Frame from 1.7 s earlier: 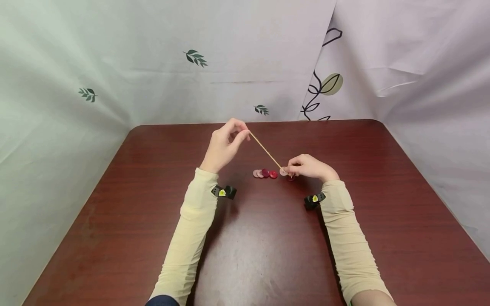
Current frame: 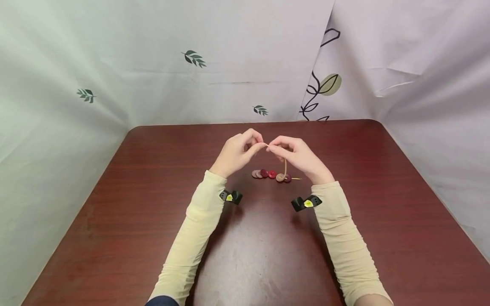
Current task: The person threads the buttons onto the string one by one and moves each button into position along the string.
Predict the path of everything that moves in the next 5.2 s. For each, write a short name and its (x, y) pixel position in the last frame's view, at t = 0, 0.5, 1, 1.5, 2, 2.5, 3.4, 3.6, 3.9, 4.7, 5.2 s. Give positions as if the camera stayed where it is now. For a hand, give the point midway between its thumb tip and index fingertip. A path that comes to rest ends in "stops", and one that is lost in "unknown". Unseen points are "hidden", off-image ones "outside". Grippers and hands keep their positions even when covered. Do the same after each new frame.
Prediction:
yellow string: (285, 162) (293, 162) (294, 165) (295, 166) (296, 166) (299, 164) (292, 166) (293, 166) (294, 167) (292, 170) (292, 171)
bright red button: (272, 174) (272, 174) (272, 176) (272, 177) (271, 171) (268, 167) (265, 152) (265, 152) (266, 153) stops
left hand: (260, 144) (269, 160) (274, 183) (271, 179) (271, 173) (268, 170) (265, 154) (265, 155) (264, 155) (266, 156) (267, 158)
right hand: (266, 148) (275, 149) (274, 154) (274, 155) (276, 155) (280, 153) (275, 159) (275, 159) (274, 159) (272, 164) (270, 164)

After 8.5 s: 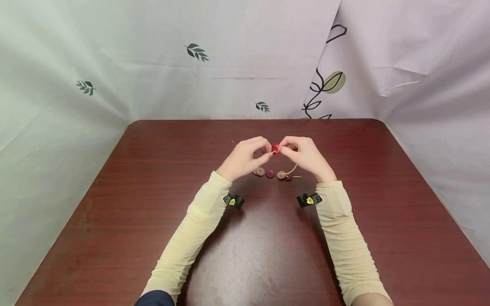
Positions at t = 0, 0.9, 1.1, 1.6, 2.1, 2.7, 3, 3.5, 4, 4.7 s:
yellow string: (296, 166) (292, 162) (293, 162) (291, 163) (272, 155) (270, 157) (269, 157) (269, 160) (263, 164) (283, 164)
bright red button: (276, 149) (279, 149) (281, 150) (280, 153) (280, 161) (281, 167) (282, 171) (278, 171) stops
left hand: (268, 154) (257, 145) (255, 144) (251, 143) (246, 138) (243, 135) (242, 135) (247, 138) (259, 147) (264, 153)
right hand: (277, 149) (282, 150) (283, 151) (281, 155) (281, 162) (282, 170) (283, 173) (282, 166) (265, 144) (268, 156)

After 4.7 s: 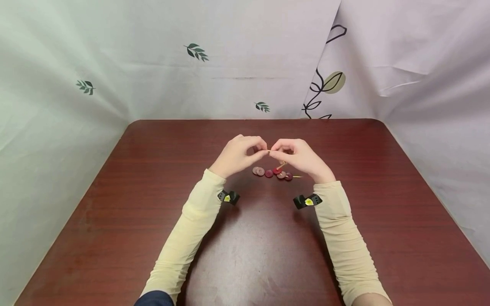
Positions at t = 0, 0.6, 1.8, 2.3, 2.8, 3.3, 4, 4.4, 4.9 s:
maroon button: (269, 173) (270, 174) (262, 163) (259, 154) (260, 152) (256, 147) (265, 147) stops
left hand: (264, 153) (272, 176) (263, 166) (259, 157) (257, 155) (258, 149) (267, 150) stops

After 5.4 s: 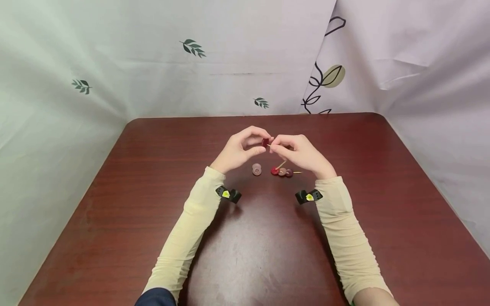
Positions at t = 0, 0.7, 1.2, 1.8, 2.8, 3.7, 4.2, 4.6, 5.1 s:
yellow string: (283, 162) (285, 164) (284, 163) (284, 162) (283, 161) (277, 158) (267, 152) (264, 153) (264, 156)
maroon button: (266, 143) (269, 145) (270, 146) (270, 146) (270, 146) (274, 154) (275, 160) (276, 165) (274, 170)
left hand: (265, 144) (267, 147) (267, 150) (266, 150) (261, 146) (252, 137) (247, 134) stops
right hand: (269, 151) (268, 153) (271, 152) (270, 151) (271, 151) (279, 157) (278, 162) (277, 168) (278, 172)

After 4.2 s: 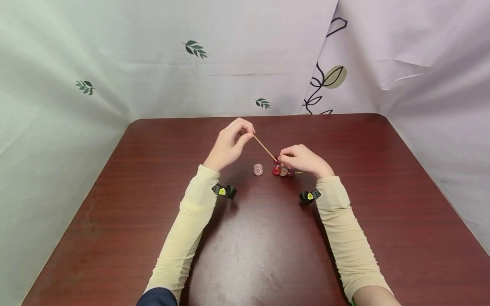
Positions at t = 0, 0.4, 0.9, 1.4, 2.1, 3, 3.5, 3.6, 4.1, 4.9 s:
yellow string: (269, 152) (266, 153) (266, 156) (259, 163) (280, 163) (281, 167) stops
maroon button: (276, 160) (277, 166) (276, 170) stops
pale pink button: (258, 171) (258, 171) (258, 171) (258, 171) (258, 171) (259, 171) (259, 170) (259, 170) (259, 169) (264, 149)
left hand: (249, 134) (245, 131) (246, 133) (255, 142) (263, 146) (258, 174) (260, 172) (259, 172) (260, 170) (262, 150)
right hand: (279, 162) (279, 168) (279, 172) (269, 148) (268, 152) (270, 159) (270, 160) (270, 160) (270, 161) (273, 158)

